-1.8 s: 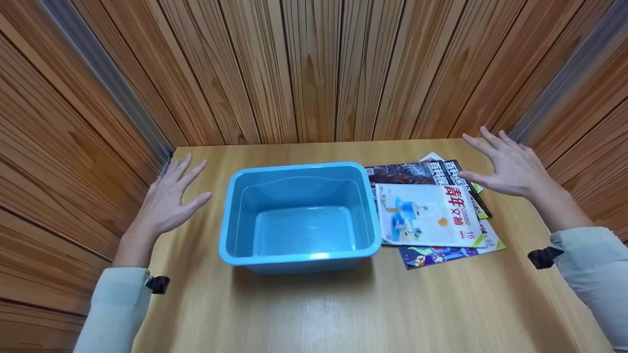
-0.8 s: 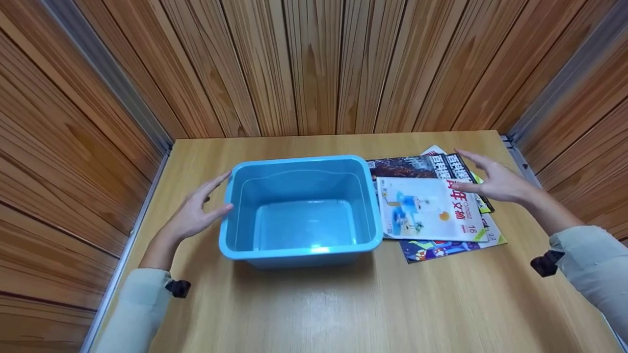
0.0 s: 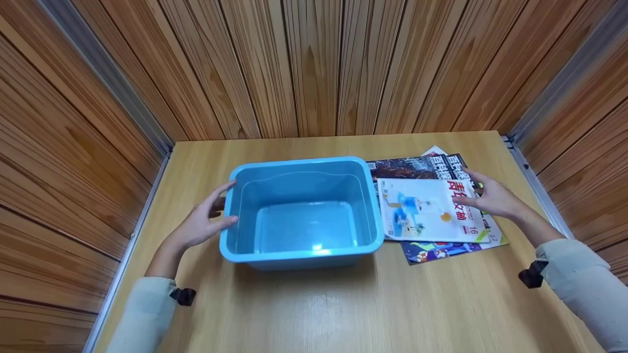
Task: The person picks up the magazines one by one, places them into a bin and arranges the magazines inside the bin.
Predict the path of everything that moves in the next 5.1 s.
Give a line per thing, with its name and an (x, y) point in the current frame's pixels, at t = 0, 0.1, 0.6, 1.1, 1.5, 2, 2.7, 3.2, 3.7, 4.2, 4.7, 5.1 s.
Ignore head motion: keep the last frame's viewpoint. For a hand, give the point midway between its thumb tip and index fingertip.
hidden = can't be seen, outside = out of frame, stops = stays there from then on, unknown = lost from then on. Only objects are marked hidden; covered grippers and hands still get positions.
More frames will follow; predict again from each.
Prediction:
white magazine with red Chinese title: (431, 210) (431, 210) (431, 210) (431, 210) (431, 210) (431, 210) (430, 212) (431, 210) (432, 208) (431, 207) (434, 199) (434, 195)
right hand: (462, 183) (462, 186) (461, 195) (458, 203) (459, 206) (457, 207) (458, 205) (460, 203) (465, 197) (462, 198) (464, 189) (466, 188)

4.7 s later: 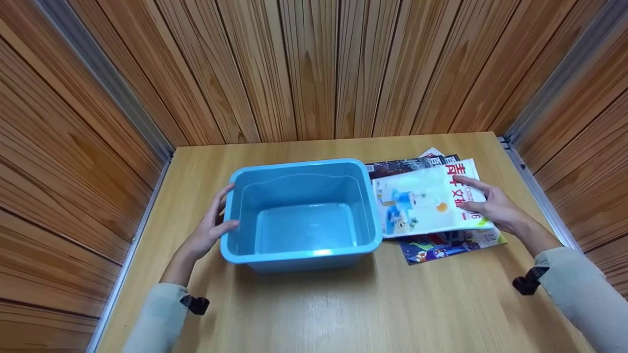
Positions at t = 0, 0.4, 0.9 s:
white magazine with red Chinese title: (431, 199) (431, 196) (438, 183)
right hand: (461, 190) (462, 188) (473, 175)

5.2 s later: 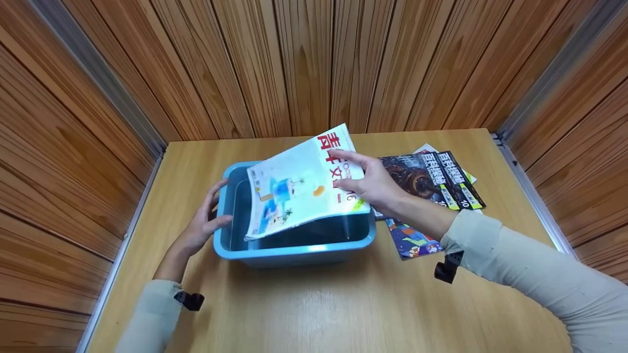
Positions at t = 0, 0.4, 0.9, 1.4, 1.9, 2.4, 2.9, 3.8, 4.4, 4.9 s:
white magazine with red Chinese title: (304, 185) (299, 198) (293, 201) (287, 203) (289, 208) (294, 216) (297, 217) (303, 223) stops
right hand: (337, 167) (326, 178) (311, 186) (303, 188) (305, 194) (310, 203) (317, 207) (330, 203) (328, 199) (331, 188)

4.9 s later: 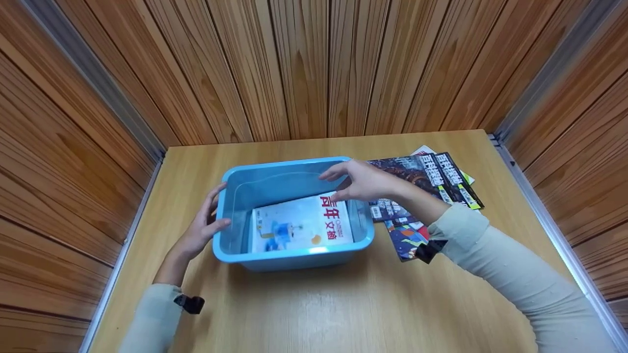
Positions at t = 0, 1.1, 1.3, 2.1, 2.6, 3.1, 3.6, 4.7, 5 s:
right hand: (329, 190) (374, 161) (386, 158) (417, 152) (427, 146) (428, 149) (432, 161) (430, 181) (430, 184)

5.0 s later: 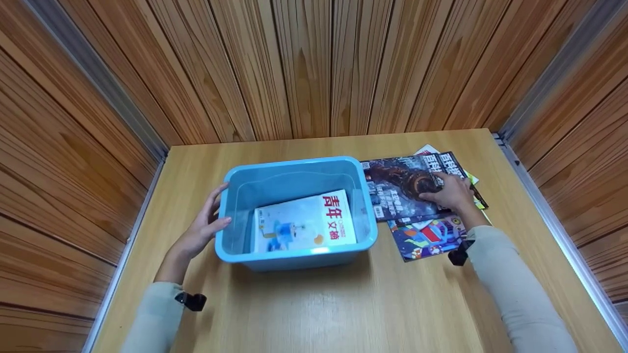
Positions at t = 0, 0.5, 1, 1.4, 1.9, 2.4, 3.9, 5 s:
dark magazine with sci-fi cover: (406, 187) (405, 188) (406, 188) (408, 188) (409, 188) (411, 188) (414, 178) (421, 167)
right hand: (433, 183) (433, 185) (434, 186) (436, 188) (440, 186) (444, 182) (446, 174) (458, 162)

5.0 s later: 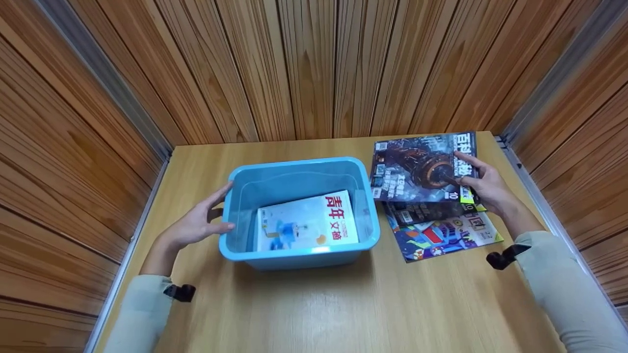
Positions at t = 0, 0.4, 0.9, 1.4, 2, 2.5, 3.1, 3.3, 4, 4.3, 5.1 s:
dark magazine with sci-fi cover: (424, 169) (424, 168) (424, 169) (424, 167) (423, 167) (423, 168) (421, 169) (421, 169) (421, 169) (411, 174) (396, 188)
left hand: (238, 203) (242, 216) (251, 238) (259, 251) (274, 245) (290, 224) (315, 202) (322, 201) (345, 187) stops
right hand: (461, 164) (459, 164) (458, 165) (458, 165) (459, 165) (460, 165) (459, 166) (459, 165) (459, 166) (449, 169) (428, 180)

